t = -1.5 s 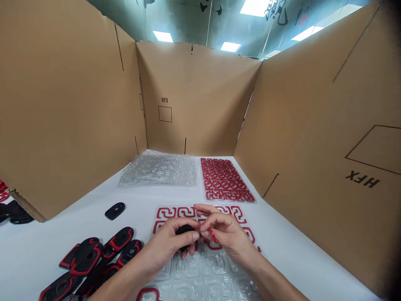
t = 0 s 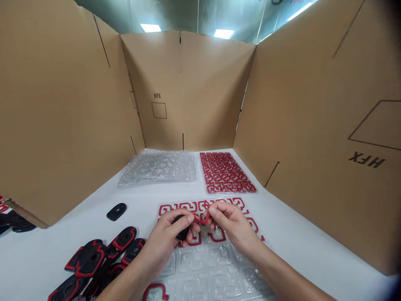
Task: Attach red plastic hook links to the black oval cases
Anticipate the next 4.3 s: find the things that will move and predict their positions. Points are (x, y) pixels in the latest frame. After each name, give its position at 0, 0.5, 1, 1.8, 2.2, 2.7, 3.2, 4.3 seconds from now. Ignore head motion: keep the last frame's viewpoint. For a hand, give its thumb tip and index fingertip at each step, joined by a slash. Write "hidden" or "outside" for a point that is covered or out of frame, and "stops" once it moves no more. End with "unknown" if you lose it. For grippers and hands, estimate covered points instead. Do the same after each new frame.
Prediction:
black oval case: (182, 228) (180, 220) (186, 224) (186, 226) (191, 236) (181, 224) (176, 219) (188, 221)
left hand: (196, 214)/(196, 222) (182, 202)/(195, 205) (194, 209)/(198, 216) (196, 214)/(196, 220) (201, 235)/(206, 241) (192, 221)/(196, 227) (192, 212)/(194, 221) (198, 215)/(200, 214)
right hand: (209, 207)/(208, 222) (207, 206)/(208, 219) (208, 206)/(208, 220) (209, 206)/(205, 222) (208, 209)/(205, 220) (213, 219)/(208, 214) (216, 229)/(208, 226) (202, 234)/(196, 220)

